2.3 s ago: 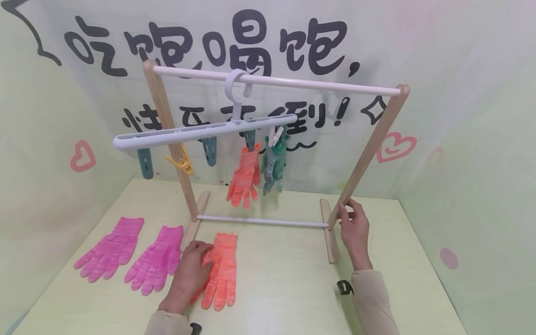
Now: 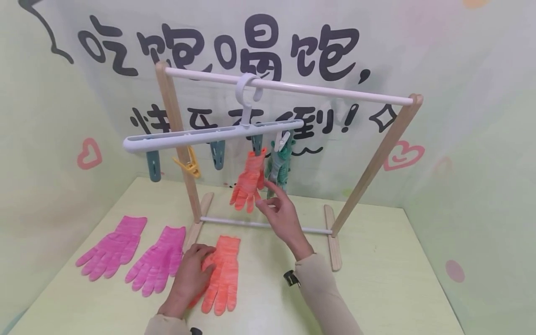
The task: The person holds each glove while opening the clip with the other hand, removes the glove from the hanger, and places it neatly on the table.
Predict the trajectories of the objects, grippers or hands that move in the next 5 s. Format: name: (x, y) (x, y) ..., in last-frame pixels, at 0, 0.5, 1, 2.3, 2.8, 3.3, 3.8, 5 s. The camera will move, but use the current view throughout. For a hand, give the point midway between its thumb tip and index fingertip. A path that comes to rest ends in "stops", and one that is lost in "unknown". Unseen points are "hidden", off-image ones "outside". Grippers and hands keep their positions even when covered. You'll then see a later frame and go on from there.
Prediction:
orange knit glove: (250, 181) (249, 176) (241, 187) (253, 197) (253, 201) (255, 203) (256, 205) (274, 266)
left hand: (208, 256) (208, 257) (208, 257) (216, 202) (241, 159) (252, 152) stops
right hand: (254, 191) (250, 172) (242, 179) (249, 197) (247, 198) (249, 201) (249, 202) (270, 255)

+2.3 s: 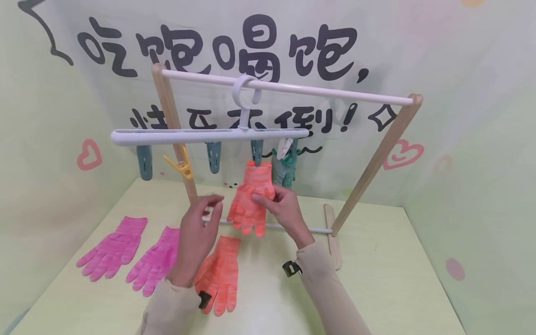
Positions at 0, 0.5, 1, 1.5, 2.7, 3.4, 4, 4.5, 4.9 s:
orange knit glove: (252, 197) (252, 201) (254, 203) (255, 205) (274, 266) (274, 286) (271, 286) (266, 285) (264, 285)
left hand: (215, 201) (240, 159) (251, 152) stops
right hand: (249, 197) (246, 198) (248, 201) (248, 202) (270, 255) (278, 273) (277, 276) (273, 276) (272, 275)

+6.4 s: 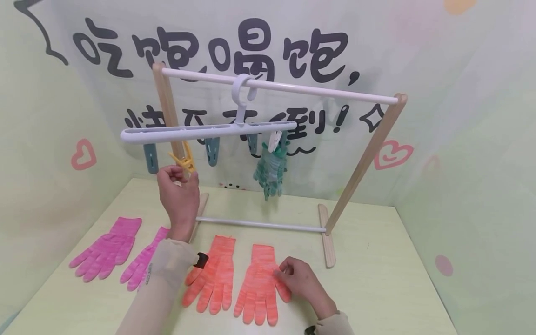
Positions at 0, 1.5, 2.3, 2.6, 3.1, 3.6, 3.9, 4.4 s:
green knit glove: (270, 170) (270, 170) (270, 170) (270, 170) (268, 170) (267, 173) (261, 177) (263, 190)
left hand: (180, 171) (185, 185) stops
right hand: (269, 273) (273, 262) (270, 207) (267, 190) (262, 185) (256, 183) (258, 188) (263, 197)

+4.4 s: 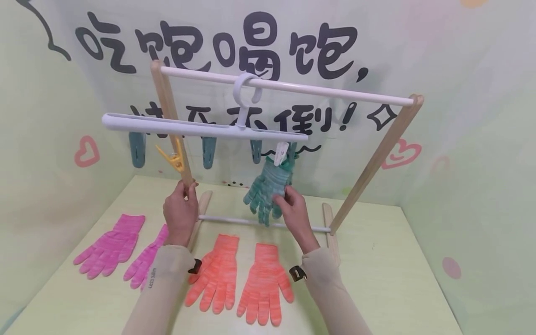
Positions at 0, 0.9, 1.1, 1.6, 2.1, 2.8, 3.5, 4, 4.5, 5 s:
green knit glove: (268, 190) (266, 196) (266, 196) (267, 200) (267, 201) (268, 211) (287, 230) (305, 240) (328, 252) (345, 266)
pale lavender hanger with clips: (220, 131) (220, 131) (220, 131) (220, 131) (216, 128) (218, 127) (219, 127) (229, 131) stops
left hand: (187, 184) (176, 181) (200, 178) (260, 165) (271, 158) (271, 160) (272, 161) (273, 160) (245, 169) (193, 176)
right hand: (268, 196) (267, 199) (268, 199) (269, 202) (268, 204) (273, 213) (291, 229) (308, 234) (330, 246) (347, 256)

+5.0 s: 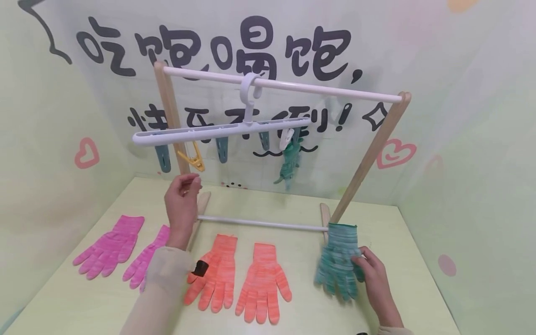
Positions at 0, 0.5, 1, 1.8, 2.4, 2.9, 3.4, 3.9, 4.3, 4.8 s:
green knit glove: (339, 261) (355, 259) (359, 271) (357, 272) (338, 277) stops
left hand: (192, 176) (181, 183) (186, 190) stops
right hand: (344, 255) (354, 257) (355, 265) (357, 270) (366, 266) (329, 251) (306, 223) (297, 173) (296, 162) (288, 160)

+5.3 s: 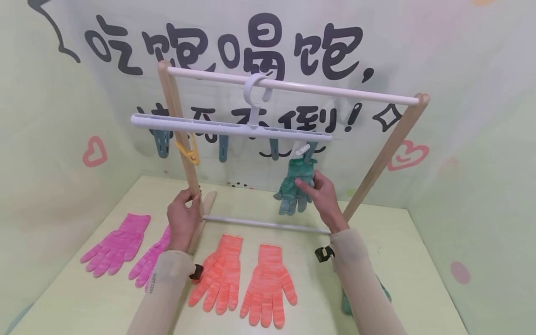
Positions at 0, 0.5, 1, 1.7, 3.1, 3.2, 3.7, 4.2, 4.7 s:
green knit glove: (296, 186) (299, 201) (300, 206) (297, 209) (322, 239) (326, 242) (356, 264) (386, 274) (409, 286)
left hand: (192, 193) (192, 193) (200, 191) (287, 164) (302, 169) (303, 170) (293, 169) (222, 174) (184, 172)
right hand: (290, 179) (291, 190) (292, 195) (290, 198) (312, 226) (316, 229) (346, 240) (375, 250) (398, 262)

